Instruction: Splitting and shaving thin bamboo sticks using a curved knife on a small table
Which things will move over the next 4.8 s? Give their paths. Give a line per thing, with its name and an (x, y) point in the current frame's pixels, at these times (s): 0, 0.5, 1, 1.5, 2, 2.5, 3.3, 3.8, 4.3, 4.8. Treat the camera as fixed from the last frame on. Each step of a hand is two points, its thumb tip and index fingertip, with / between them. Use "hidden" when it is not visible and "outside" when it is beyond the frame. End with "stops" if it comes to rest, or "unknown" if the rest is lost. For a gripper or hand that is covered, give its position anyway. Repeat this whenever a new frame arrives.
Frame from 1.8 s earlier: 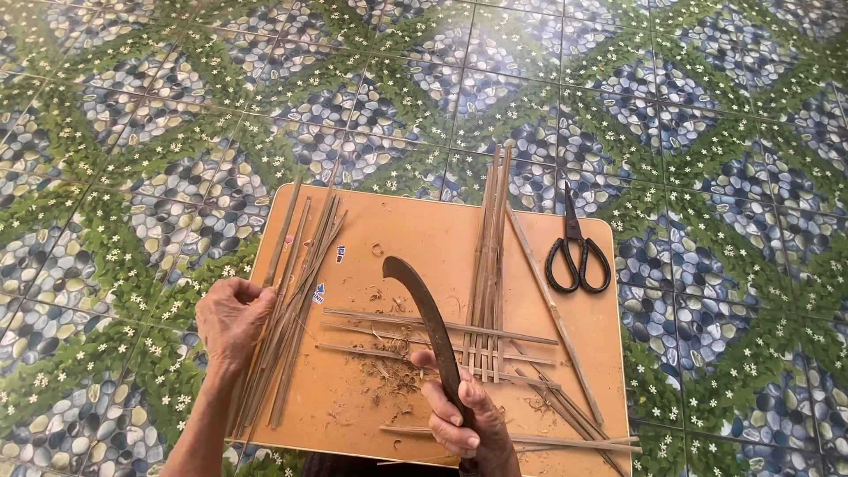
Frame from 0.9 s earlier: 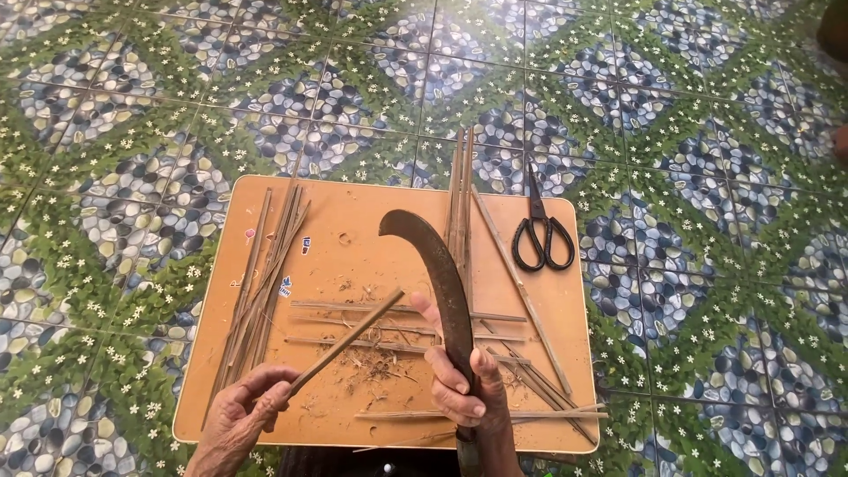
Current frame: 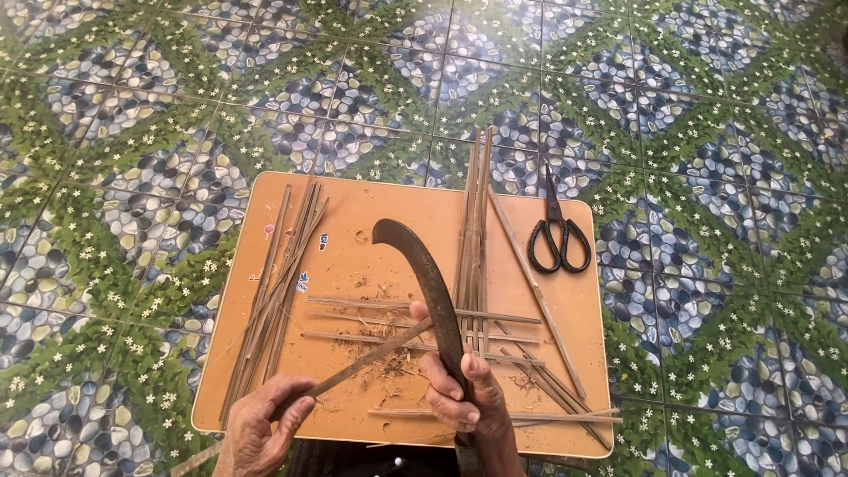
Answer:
curved hooked knife: (447, 327) (517, 309) (426, 339) (375, 348) (408, 334) (402, 338) (418, 341) (382, 360) (545, 341) (469, 334)
thin bamboo stick: (313, 394) (358, 380) (387, 338) (380, 341) (360, 345) (358, 343) (356, 354) (358, 354) (309, 344) (430, 330)
left hand: (311, 405)/(315, 393) (316, 411)/(316, 418) (350, 361)/(348, 355) (341, 369)/(348, 364) (323, 368)/(325, 365) (319, 366)/(320, 362) (304, 384)/(298, 362) (318, 369)/(321, 357) (262, 379)/(263, 364) (375, 356)/(377, 342)
right hand: (468, 359)/(418, 304) (536, 339)/(490, 281) (443, 389)/(418, 306) (392, 419)/(432, 316) (417, 398)/(458, 310) (410, 404)/(442, 310) (425, 419)/(460, 317) (403, 445)/(425, 331) (548, 382)/(544, 308) (473, 375)/(458, 309)

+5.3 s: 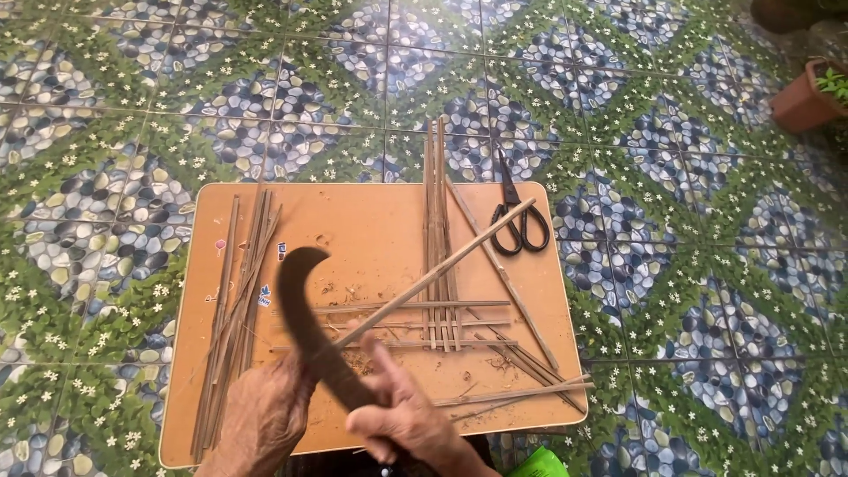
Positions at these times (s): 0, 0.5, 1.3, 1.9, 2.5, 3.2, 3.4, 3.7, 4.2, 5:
curved hooked knife: (322, 358) (382, 330) (417, 327) (325, 364) (379, 323) (297, 368) (392, 330) (356, 345) (343, 354) (292, 378)
thin bamboo stick: (384, 310) (369, 325) (342, 350) (315, 351) (285, 371) (290, 367) (272, 392) (274, 385) (284, 395) (270, 390)
left hand: (309, 372)/(322, 352) (276, 403)/(279, 406) (274, 440)/(266, 422) (304, 358)/(308, 353) (271, 386)/(278, 374) (273, 381)/(285, 352) (257, 405)/(263, 396) (256, 401)/(256, 387) (262, 407)/(267, 396) (248, 402)/(258, 383)
right hand: (355, 428)/(354, 331) (397, 389)/(411, 288) (434, 363)/(421, 294) (353, 423)/(360, 316) (393, 380)/(400, 293) (341, 438)/(336, 334) (401, 372)/(407, 296) (376, 402)/(377, 314) (371, 413)/(368, 324) (334, 451)/(324, 347)

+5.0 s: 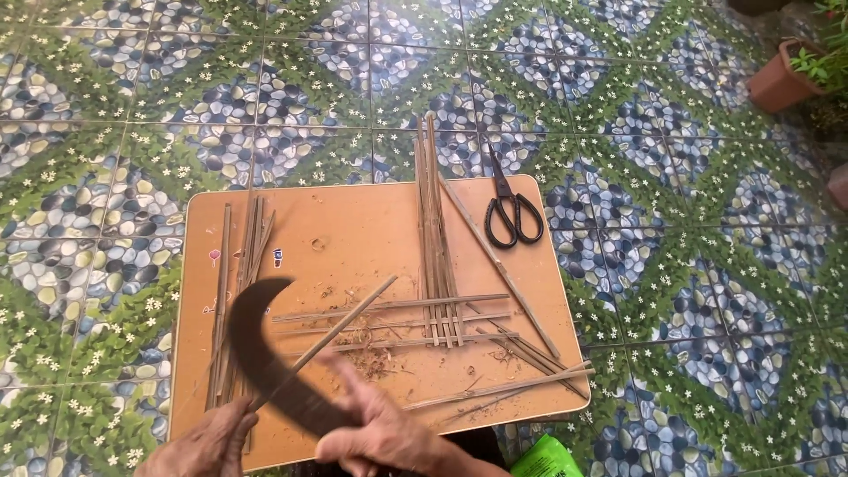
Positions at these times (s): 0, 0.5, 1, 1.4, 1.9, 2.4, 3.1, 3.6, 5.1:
curved hooked knife: (282, 387) (456, 293) (369, 333) (332, 354) (300, 375) (283, 387) (276, 389) (323, 359) (318, 368)
thin bamboo stick: (262, 399) (242, 427) (309, 382) (319, 365) (310, 360) (303, 367) (314, 357) (312, 366) (319, 369)
left hand: (241, 413)/(249, 394) (226, 440)/(234, 448) (297, 414)/(302, 411) (289, 399)/(298, 393) (276, 399)/(287, 394) (272, 408)/(277, 419) (263, 413)/(276, 420) (251, 428)/(271, 401) (245, 437)/(267, 414)
right hand: (329, 457)/(313, 352) (468, 328)/(445, 268) (393, 378)/(366, 304) (361, 415)/(361, 324) (338, 442)/(341, 337) (332, 450)/(326, 345) (323, 453)/(322, 349) (354, 416)/(358, 318) (355, 430)/(348, 333)

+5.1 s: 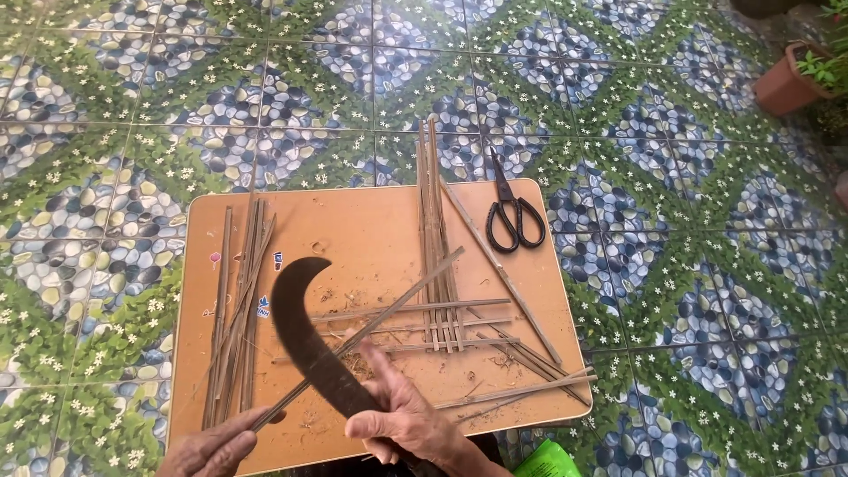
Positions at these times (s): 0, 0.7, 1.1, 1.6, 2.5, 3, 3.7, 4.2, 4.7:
curved hooked knife: (321, 367) (325, 364) (377, 336) (390, 331) (355, 350) (314, 373) (324, 366) (285, 385) (264, 406)
thin bamboo stick: (322, 368) (318, 373) (286, 393) (292, 394) (284, 397) (284, 389) (291, 393) (293, 380) (308, 374)
left hand: (248, 435)/(270, 413) (295, 394)/(311, 395) (259, 419)/(272, 407) (258, 424)/(266, 411) (255, 428)/(264, 418) (249, 427)/(262, 417) (259, 432)/(269, 421) (260, 421)/(271, 407) (254, 434)/(259, 432)
right hand: (357, 429)/(351, 332) (353, 425)/(334, 338) (385, 380)/(396, 304) (402, 371)/(403, 293) (370, 404)/(369, 319) (352, 430)/(339, 335) (358, 422)/(354, 328) (333, 445)/(329, 351) (315, 467)/(306, 364)

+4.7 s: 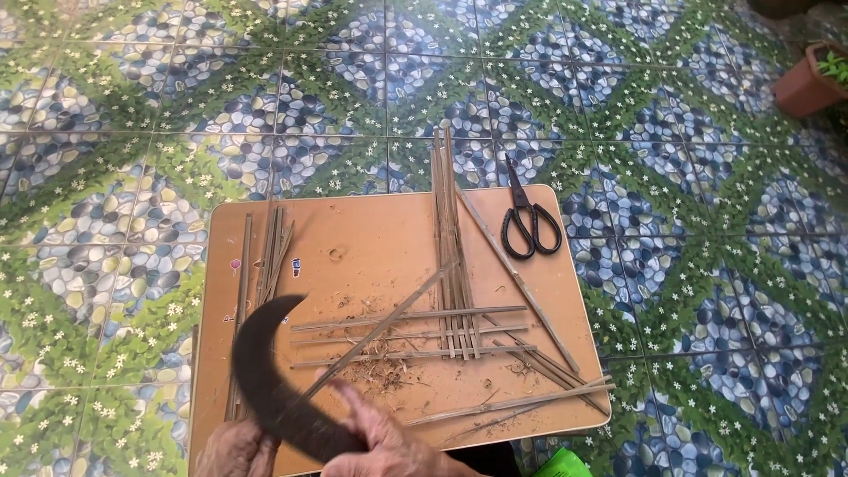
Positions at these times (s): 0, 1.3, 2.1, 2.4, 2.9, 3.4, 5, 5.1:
curved hooked knife: (282, 409) (333, 371) (424, 316) (378, 342) (388, 329) (393, 335) (373, 370) (375, 374)
thin bamboo stick: (323, 379) (293, 402) (165, 359) (173, 371) (177, 382) (191, 404) hidden outside
left hand: (270, 438)/(275, 436) (258, 444)/(267, 430) (228, 392)/(231, 367) (266, 370)/(255, 346) (266, 361)/(253, 348) (334, 363)/(325, 348) unknown
right hand: (331, 471)/(322, 369) (365, 433)/(357, 338) (436, 334)/(411, 293) (406, 378)/(349, 331) (411, 360)/(366, 312) (417, 339)/(351, 327) (382, 425)/(364, 360) (390, 432)/(369, 363)

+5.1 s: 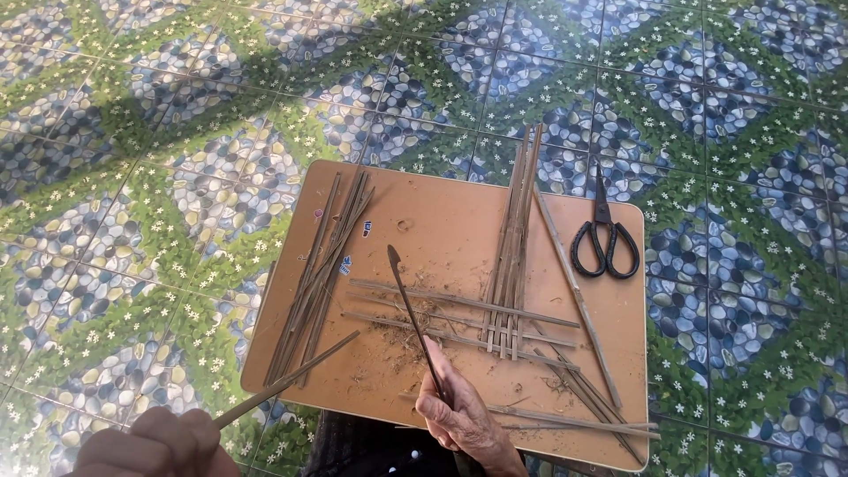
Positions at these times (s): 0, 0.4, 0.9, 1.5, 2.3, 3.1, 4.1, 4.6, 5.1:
curved hooked knife: (424, 347) (401, 361) (337, 374) (322, 379) (261, 353) (467, 275) (435, 288) (428, 290) (441, 280)
thin bamboo stick: (236, 412) (258, 410) (266, 412) (277, 411) (238, 378) (391, 253) (417, 245) (402, 254) (405, 243)
left hand: (193, 451)/outside (197, 449)/outside (250, 462)/outside (221, 466)/(244, 463) (219, 409)/(200, 423) (307, 266)/(336, 292) (341, 261)/(370, 253) (315, 276)/(345, 269) (322, 266)/(348, 253)
right hand: (424, 402)/(421, 337) (408, 403)/(378, 400) (372, 406)/(344, 421) (354, 417)/(339, 427) (319, 397)/(299, 410) (481, 305)/(439, 283) (451, 328)/(414, 308) (444, 330)/(409, 313) (450, 318)/(418, 304)

